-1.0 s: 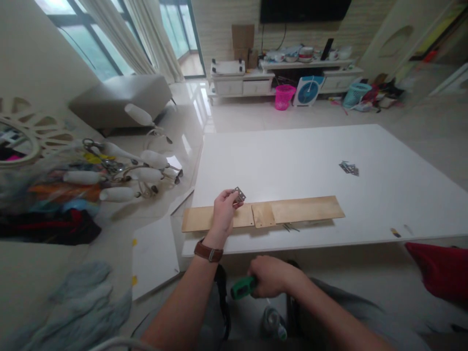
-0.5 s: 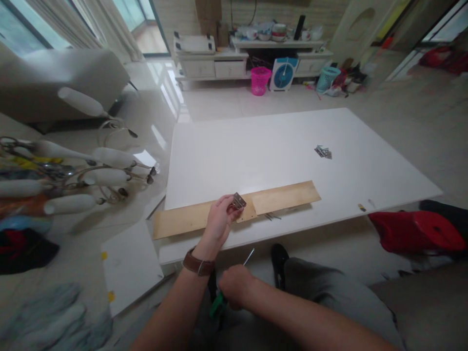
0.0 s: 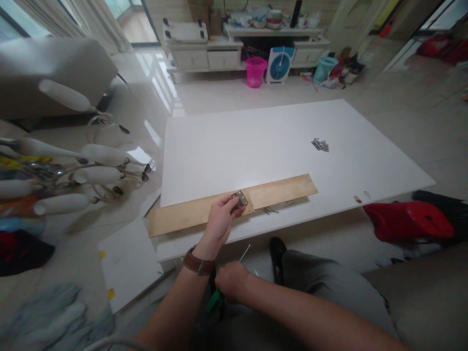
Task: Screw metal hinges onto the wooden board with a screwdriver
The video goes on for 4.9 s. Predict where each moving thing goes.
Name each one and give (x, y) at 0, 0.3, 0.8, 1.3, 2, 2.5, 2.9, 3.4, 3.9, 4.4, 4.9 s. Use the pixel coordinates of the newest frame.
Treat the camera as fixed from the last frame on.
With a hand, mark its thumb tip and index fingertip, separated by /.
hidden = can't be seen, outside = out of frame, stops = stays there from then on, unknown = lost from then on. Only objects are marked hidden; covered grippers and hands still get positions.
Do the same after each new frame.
small metal hinge: (239, 198) (242, 199) (243, 197) (242, 199) (246, 202) (247, 203) (249, 203) (246, 201) stops
green-handled screwdriver: (222, 291) (223, 291) (223, 295) (223, 298) stops
right hand: (225, 294)/(222, 288) (226, 292)/(223, 289) (225, 292)/(223, 291) (224, 292)/(223, 292) (221, 292)/(220, 295) (224, 292)/(223, 296) (223, 293)/(222, 298) stops

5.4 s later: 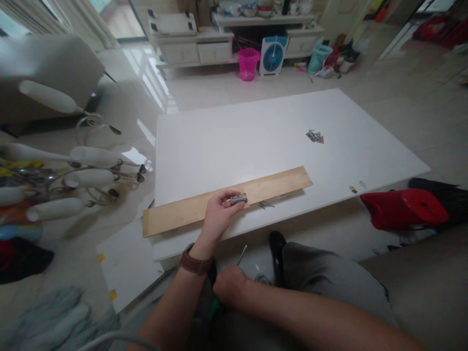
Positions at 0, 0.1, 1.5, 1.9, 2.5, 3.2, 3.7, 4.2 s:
left hand: (247, 204)/(240, 195) (247, 203)/(240, 195) (245, 199)/(236, 194) (243, 196)/(236, 193) (241, 199)/(235, 193) (242, 195)/(235, 194) (244, 196)/(239, 198) (248, 202)/(239, 198)

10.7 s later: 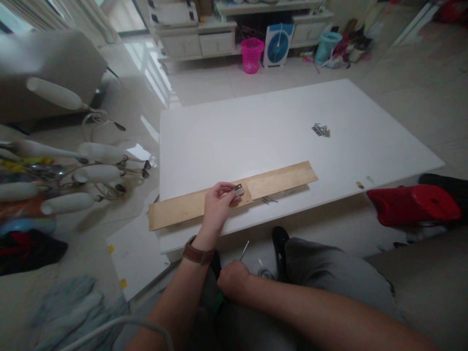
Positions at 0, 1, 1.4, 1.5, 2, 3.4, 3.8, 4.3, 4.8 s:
small metal hinge: (238, 190) (237, 177) (220, 172) (208, 174) (201, 182) (218, 180) (219, 181) (220, 182) (225, 183)
green-handled screwdriver: (224, 291) (225, 291) (224, 291) (224, 291) (222, 279) (281, 177) (281, 176) (286, 170) (298, 163)
small square wooden piece: (244, 193) (242, 193) (226, 189) (214, 191) (204, 201) hidden hidden (199, 206) (199, 206)
left hand: (241, 190)/(235, 188) (235, 206)/(242, 179) (222, 202)/(225, 175) (213, 204)/(213, 175) (199, 212)/(206, 184) (217, 190)/(222, 185) (218, 190)/(223, 185) (219, 191)/(224, 186) (224, 194)/(230, 186)
right hand: (225, 285)/(224, 291) (225, 285)/(224, 290) (226, 287)/(225, 292) (225, 285)/(225, 291) (232, 281)/(228, 275) (273, 183)/(277, 184) (273, 182)/(277, 183) (278, 175)/(281, 180) (284, 164)/(291, 174)

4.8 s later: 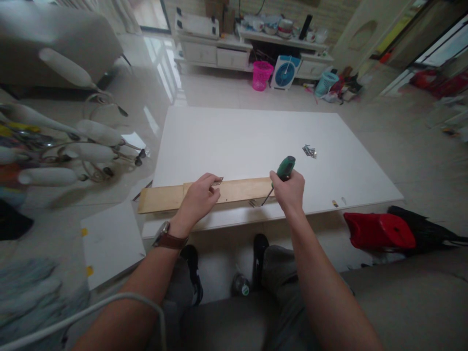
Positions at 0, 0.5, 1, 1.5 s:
small metal hinge: (219, 180) (237, 180) (241, 183) (241, 184)
left hand: (216, 190)/(223, 184) (237, 204)/(244, 181) (244, 203)/(246, 186) (243, 201)/(245, 188)
right hand: (272, 171)/(276, 181) (269, 165)/(273, 175) (264, 164)/(269, 172) (265, 164)/(269, 172)

